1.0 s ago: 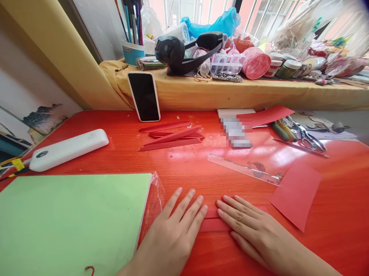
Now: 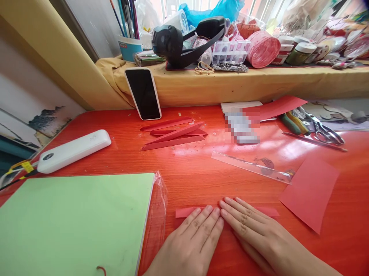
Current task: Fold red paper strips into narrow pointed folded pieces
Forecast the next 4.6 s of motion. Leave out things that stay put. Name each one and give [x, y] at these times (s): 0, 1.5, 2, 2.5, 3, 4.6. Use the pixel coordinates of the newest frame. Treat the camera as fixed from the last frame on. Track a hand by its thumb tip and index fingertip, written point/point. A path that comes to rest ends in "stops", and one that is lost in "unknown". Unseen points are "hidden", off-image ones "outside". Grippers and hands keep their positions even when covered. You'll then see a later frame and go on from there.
red paper strip with folded edges: [222, 216] [223, 218] [224, 218] [227, 216] [228, 214] [198, 222]
clear plastic ruler: [251, 167] [251, 167] [251, 167] [251, 167] [251, 167] [246, 161]
left hand: [208, 243]/[222, 222] [187, 238]/[208, 218] [169, 235]/[191, 218] [212, 250]/[223, 225] [194, 240]/[202, 220] [201, 260]/[206, 221]
right hand: [242, 228]/[219, 211] [258, 231]/[230, 213] [280, 225]/[262, 201] [257, 244]/[234, 224] [287, 248]/[259, 223] [226, 163]/[225, 152]

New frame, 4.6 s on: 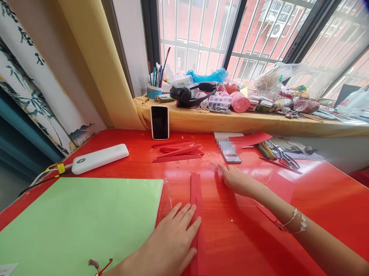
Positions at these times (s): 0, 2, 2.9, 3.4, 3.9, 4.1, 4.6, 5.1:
red paper strip with folded edges: [197, 219] [202, 225] [200, 227] [201, 227] [201, 227] [201, 226] [210, 226] [225, 229]
clear plastic ruler: [234, 176] hidden [247, 221] [244, 204] [241, 191] [240, 186] [245, 183] [244, 204]
left hand: [199, 246]/[203, 219] [199, 260]/[203, 228] [199, 265]/[203, 224] [199, 265]/[203, 225] [199, 266]/[203, 226] [200, 266]/[203, 226] [199, 260]/[212, 258] [203, 243]/[207, 238]

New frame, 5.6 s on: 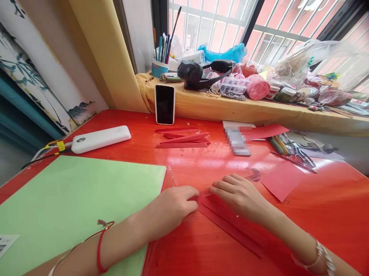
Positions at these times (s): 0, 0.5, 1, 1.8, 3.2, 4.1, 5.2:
red paper strip with folded edges: [228, 222] [229, 224] [227, 222] [226, 222] [216, 211] [226, 222] [229, 220]
clear plastic ruler: [232, 189] [227, 187] [238, 192] [255, 199] [281, 182] [258, 179] [258, 179]
left hand: [188, 200]/[193, 212] [189, 203]/[202, 199] [187, 205]/[202, 199] [187, 205]/[202, 199] [194, 229]/[204, 225] [200, 241]/[201, 234] [203, 226]/[196, 231]
right hand: [222, 188]/[210, 189] [220, 199]/[208, 198] [232, 207]/[219, 209] [253, 219]/[235, 220] [277, 189]/[252, 184] [230, 226]/[225, 232] [224, 228]/[218, 228]

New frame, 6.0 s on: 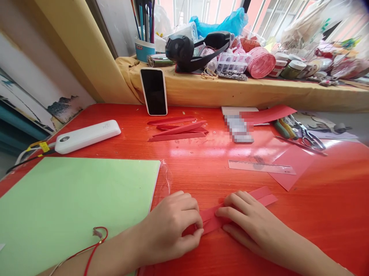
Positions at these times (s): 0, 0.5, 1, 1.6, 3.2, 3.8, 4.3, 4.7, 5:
red paper strip with folded edges: [229, 212] [230, 212] [229, 210] [231, 208] [229, 205] [230, 201] stops
left hand: [196, 223]/[198, 234] [206, 229]/[204, 241] [204, 236]/[209, 247] [198, 231]/[205, 241] unknown
right hand: [225, 221]/[218, 221] [223, 226]/[212, 217] [226, 226]/[226, 238] [220, 222]/[225, 232] [216, 212]/[224, 225] [218, 211]/[221, 221] [220, 210]/[221, 219] [219, 211]/[220, 219] [218, 213]/[217, 215]

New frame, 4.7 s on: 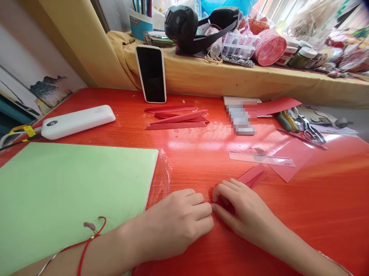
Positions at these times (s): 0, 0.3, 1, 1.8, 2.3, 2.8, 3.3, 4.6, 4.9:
left hand: [202, 218]/[200, 231] [193, 214]/[197, 229] [202, 217]/[204, 225] [200, 218]/[196, 226] [193, 211]/[206, 221] [195, 212]/[203, 224] [200, 216]/[213, 220] [196, 221]/[207, 230] [199, 238]/[216, 236]
right hand: [217, 200]/[219, 208] [217, 202]/[216, 204] [223, 213]/[219, 220] [217, 213]/[216, 222] [215, 213]/[214, 223] [217, 207]/[212, 216] [220, 206]/[213, 216] [234, 188]/[223, 180] [246, 162]/[242, 152]

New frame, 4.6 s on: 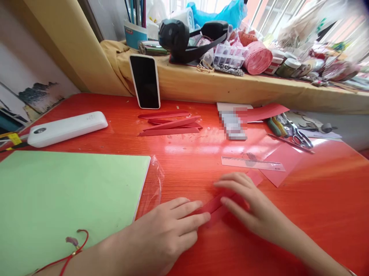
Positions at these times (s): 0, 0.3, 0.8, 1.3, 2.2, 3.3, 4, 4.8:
red paper strip with folded edges: [226, 201] [224, 201] [225, 198] [188, 195] [183, 183] [183, 183] [184, 184] [200, 201]
clear plastic ruler: [253, 164] [253, 164] [252, 167] [262, 169] [240, 202] [251, 202] [241, 206] [260, 186]
left hand: [187, 230]/[198, 239] [189, 247]/[206, 245] [191, 251]/[204, 251] [199, 255]/[203, 262] [193, 240]/[209, 225] [190, 238]/[209, 223] [188, 240]/[216, 233] [192, 261]/[199, 242]
right hand: [225, 195]/[215, 187] [238, 167]/[235, 158] [256, 173]/[245, 158] [257, 171]/[259, 173] [229, 206]/[211, 202] [223, 194]/[214, 189] [224, 219]/[217, 229] [238, 180]/[225, 169]

